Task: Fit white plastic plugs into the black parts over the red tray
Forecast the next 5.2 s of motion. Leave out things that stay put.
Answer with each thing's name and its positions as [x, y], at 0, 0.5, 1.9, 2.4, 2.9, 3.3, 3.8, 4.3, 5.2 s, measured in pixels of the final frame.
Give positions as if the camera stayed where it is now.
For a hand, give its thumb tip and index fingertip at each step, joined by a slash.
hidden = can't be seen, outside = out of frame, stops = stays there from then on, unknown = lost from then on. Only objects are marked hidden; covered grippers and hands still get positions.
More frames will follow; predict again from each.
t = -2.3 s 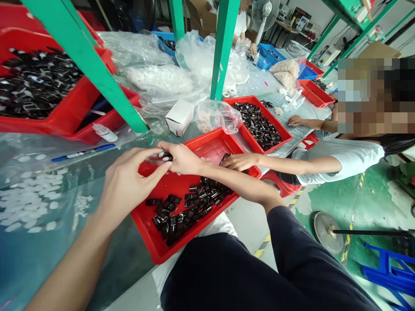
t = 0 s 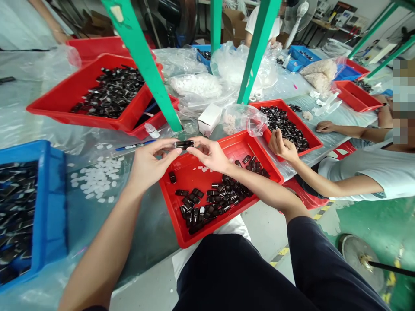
right hand: [186, 149]/[185, 142] [188, 147]/[185, 142] [194, 140]/[191, 133] [195, 140]/[190, 135] [196, 140]/[190, 134] [196, 140]/[190, 133] [195, 140]/[188, 134] [195, 140]/[187, 137] [194, 141]/[189, 135]

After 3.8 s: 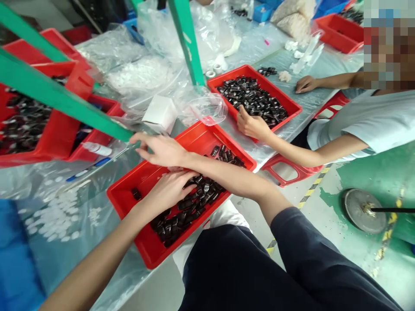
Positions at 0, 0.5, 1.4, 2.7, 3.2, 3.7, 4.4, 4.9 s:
small black plastic part: hidden hidden hidden [126, 153] [112, 153] [133, 169] [154, 188] [129, 194]
left hand: [194, 183]/[198, 175] [199, 175]/[199, 177] [202, 187]/[199, 184] [119, 153]/[120, 148] [116, 155]/[115, 149] outside outside outside
right hand: [137, 149]/[128, 143] [135, 149]/[128, 148] [138, 150]/[129, 144] [129, 163]/[125, 158] [118, 166]/[140, 159] [136, 177]/[141, 173] [161, 189]/[168, 190] [126, 207]/[130, 205]

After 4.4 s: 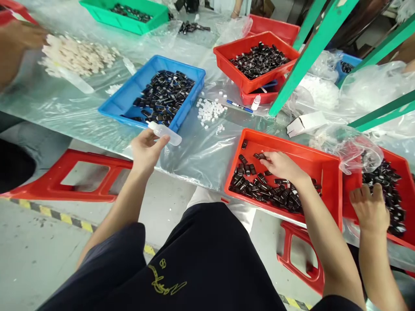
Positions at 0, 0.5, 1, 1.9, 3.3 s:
small black plastic part: [260, 155] [267, 149] [323, 132] [319, 132] [297, 133]
translucent squeeze bottle: [167, 133] [219, 120] [310, 122] [297, 126] [290, 115]
left hand: [171, 136]/[164, 133] [222, 127]/[210, 112] [308, 126]/[319, 108] [301, 131]/[309, 123] [296, 119]/[299, 112]
right hand: [262, 160]/[263, 165] [263, 153]/[254, 152] [325, 128]/[317, 124] [324, 126]/[315, 138] [293, 133]/[288, 131]

